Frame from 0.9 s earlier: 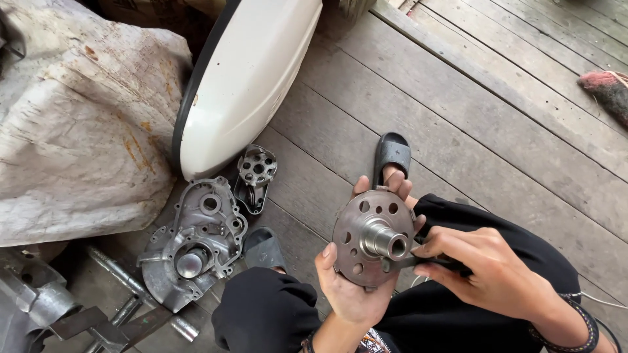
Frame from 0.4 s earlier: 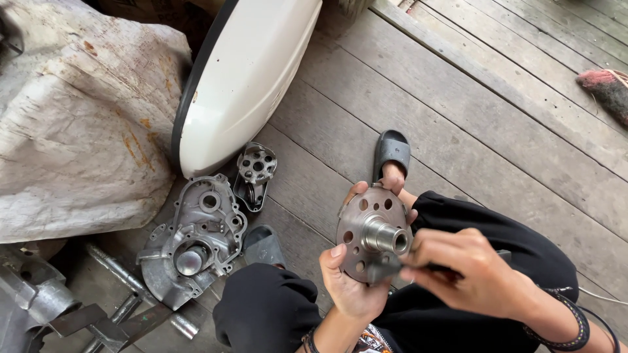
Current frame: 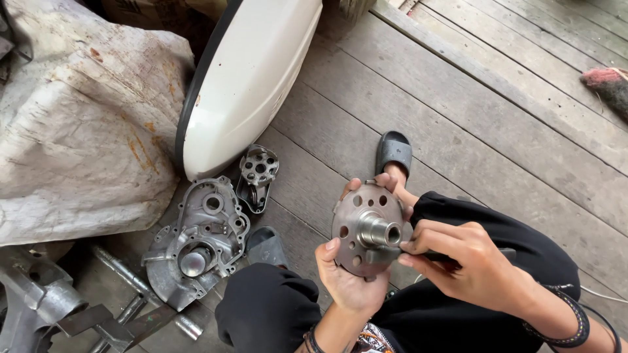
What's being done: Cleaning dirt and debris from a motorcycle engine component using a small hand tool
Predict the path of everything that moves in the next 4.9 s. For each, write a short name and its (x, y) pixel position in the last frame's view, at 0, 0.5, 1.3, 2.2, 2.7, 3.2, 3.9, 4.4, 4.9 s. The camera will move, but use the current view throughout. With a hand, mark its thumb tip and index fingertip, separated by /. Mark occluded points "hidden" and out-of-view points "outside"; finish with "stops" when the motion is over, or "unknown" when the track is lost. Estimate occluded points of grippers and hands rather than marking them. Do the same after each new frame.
perforated metal disc with shaft: (370, 230) (369, 231) (366, 249) (374, 253) (375, 255) (373, 258) (370, 254) stops
small dark cleaning brush: (437, 258) (434, 254) (428, 239) (428, 231) (429, 229) (424, 236) (423, 234) stops
left hand: (334, 242)/(356, 184) (326, 237)/(358, 184) (366, 278)/(352, 233) (379, 292)/(363, 246) (380, 292)/(364, 247) (378, 295)/(362, 249) (375, 292)/(355, 248) (381, 287)/(355, 248) (380, 286)/(349, 250)
right hand: (404, 263)/(419, 257) (400, 266)/(418, 260) (404, 264)/(416, 249) (408, 258)/(418, 246) (407, 252)/(417, 241) (404, 261)/(413, 247) (402, 258)/(413, 246) (401, 260)/(412, 248) (401, 255)/(410, 242)

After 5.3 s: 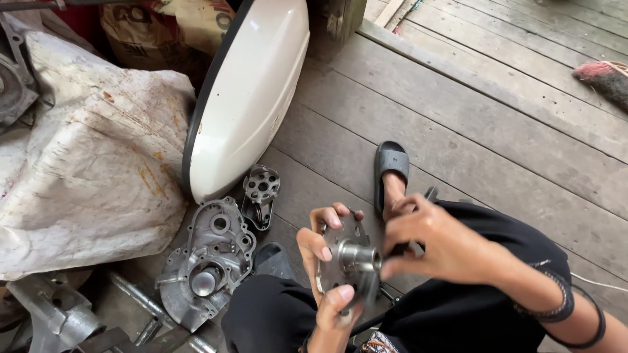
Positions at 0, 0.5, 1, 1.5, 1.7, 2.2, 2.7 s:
perforated metal disc with shaft: (348, 258) (351, 258) (348, 257) (351, 253) (357, 247) (393, 214) (395, 207)
small dark cleaning brush: (401, 247) (404, 240) (405, 238) (437, 214) (445, 193) (462, 197) (459, 200)
left hand: (351, 290)/(330, 254) (354, 289)/(332, 253) (346, 288)/(327, 249) (320, 272)/(319, 230) (321, 252)/(324, 208) (383, 248)/(347, 194) (390, 236)/(368, 208)
right hand: (384, 279)/(391, 262) (385, 266)/(392, 250) (388, 268)/(393, 250) (419, 227)/(429, 222) (441, 229)/(425, 188) (426, 214)/(412, 202) (428, 210)/(437, 220)

